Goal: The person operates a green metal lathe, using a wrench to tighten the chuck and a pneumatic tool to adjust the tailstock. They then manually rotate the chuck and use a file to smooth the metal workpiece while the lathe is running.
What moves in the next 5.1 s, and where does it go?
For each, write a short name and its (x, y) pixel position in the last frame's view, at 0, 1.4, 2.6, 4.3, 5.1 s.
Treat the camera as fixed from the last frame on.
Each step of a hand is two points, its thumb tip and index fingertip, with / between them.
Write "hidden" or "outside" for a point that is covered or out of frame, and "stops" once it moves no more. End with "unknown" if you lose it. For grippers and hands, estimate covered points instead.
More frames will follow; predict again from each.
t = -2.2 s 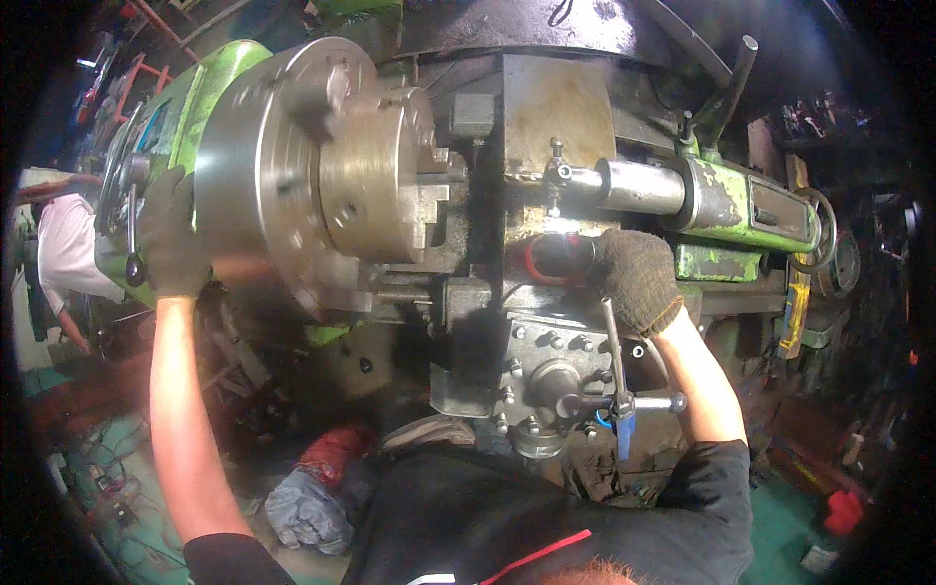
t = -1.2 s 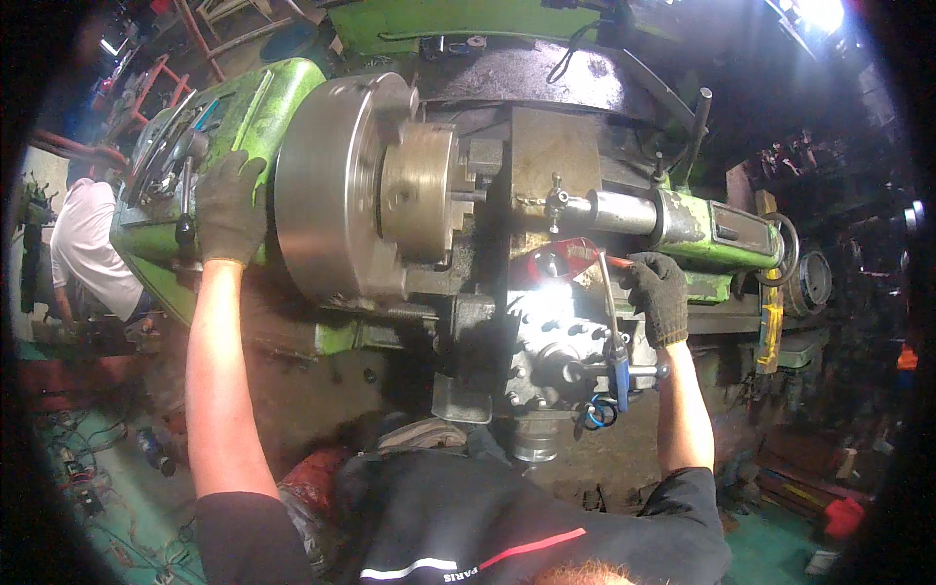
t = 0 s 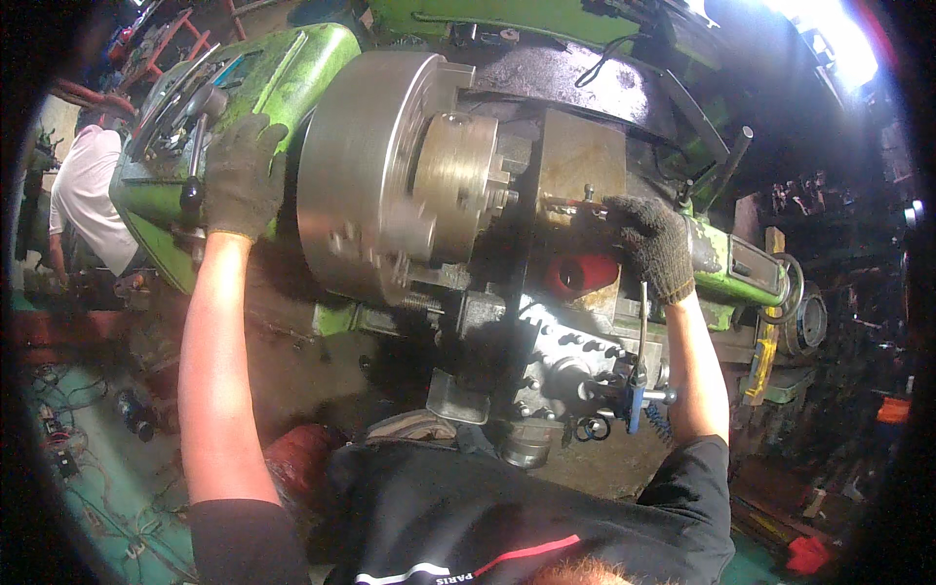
small red-handled brush: (582, 205) (584, 198) (534, 197) (534, 201) (645, 232)
right hand: (612, 231)/(608, 202) (611, 207)/(607, 188) (563, 196)/(564, 192) (566, 201)/(567, 189) (669, 239)/(669, 226)

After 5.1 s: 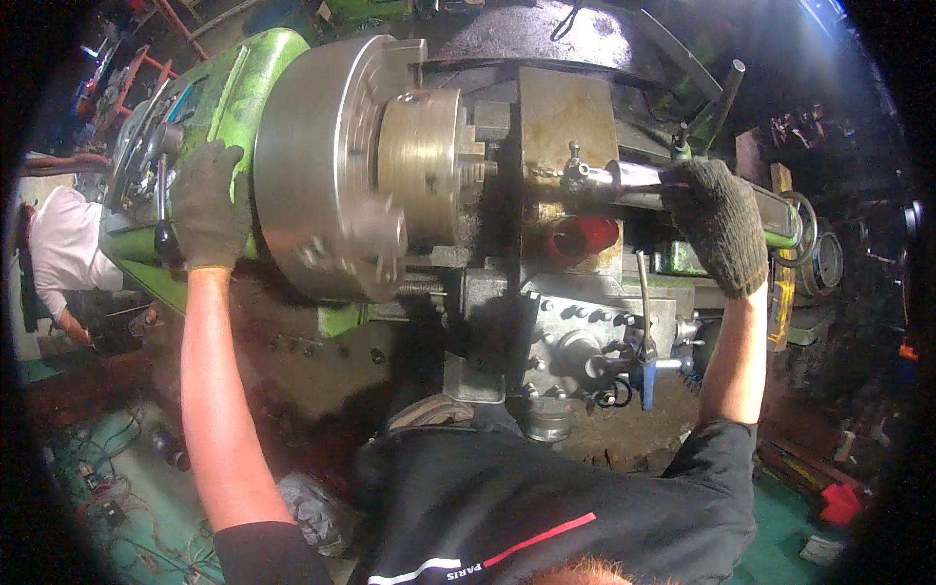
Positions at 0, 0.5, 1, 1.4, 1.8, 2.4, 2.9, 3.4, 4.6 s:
small red-handled brush: (641, 187) (602, 225) (598, 226) (607, 224) (602, 232) (651, 209) (561, 163) (577, 165) hidden
left hand: (229, 177)/(233, 150) (234, 175)/(232, 151) (235, 174)/(233, 152) (232, 175)/(233, 152) (234, 175)/(232, 152) (238, 174)/(236, 150) (236, 177)/(234, 153) (232, 178)/(233, 152) (363, 378)/(353, 367)
right hand: (667, 192)/(666, 177) (611, 243)/(617, 233) (604, 239)/(612, 234) (607, 235)/(606, 224) (615, 245)/(609, 228) (692, 215)/(686, 206) (594, 184)/(591, 156) (610, 188)/(609, 160) (664, 426)/(663, 427)

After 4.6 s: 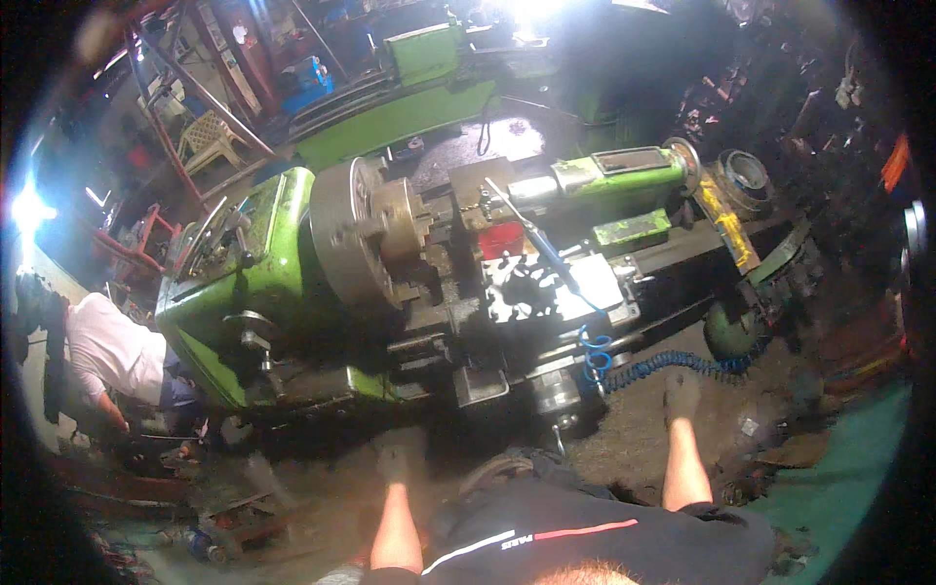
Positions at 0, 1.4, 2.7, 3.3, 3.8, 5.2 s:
metal tailstock handwheel: (684, 165) (684, 165) (679, 172) (678, 170) (697, 151) (684, 163)
left hand: (397, 445)/(387, 439) (461, 274)/(441, 281) (437, 324)/(426, 334) (431, 332)/(422, 339) (437, 316)/(430, 327) (488, 294)/(480, 285)
right hand: (675, 372)/(678, 377) (719, 451)/(723, 451) (657, 160)/(656, 147) (664, 161)/(662, 157) (696, 142)/(693, 136) (686, 144)/(673, 147)

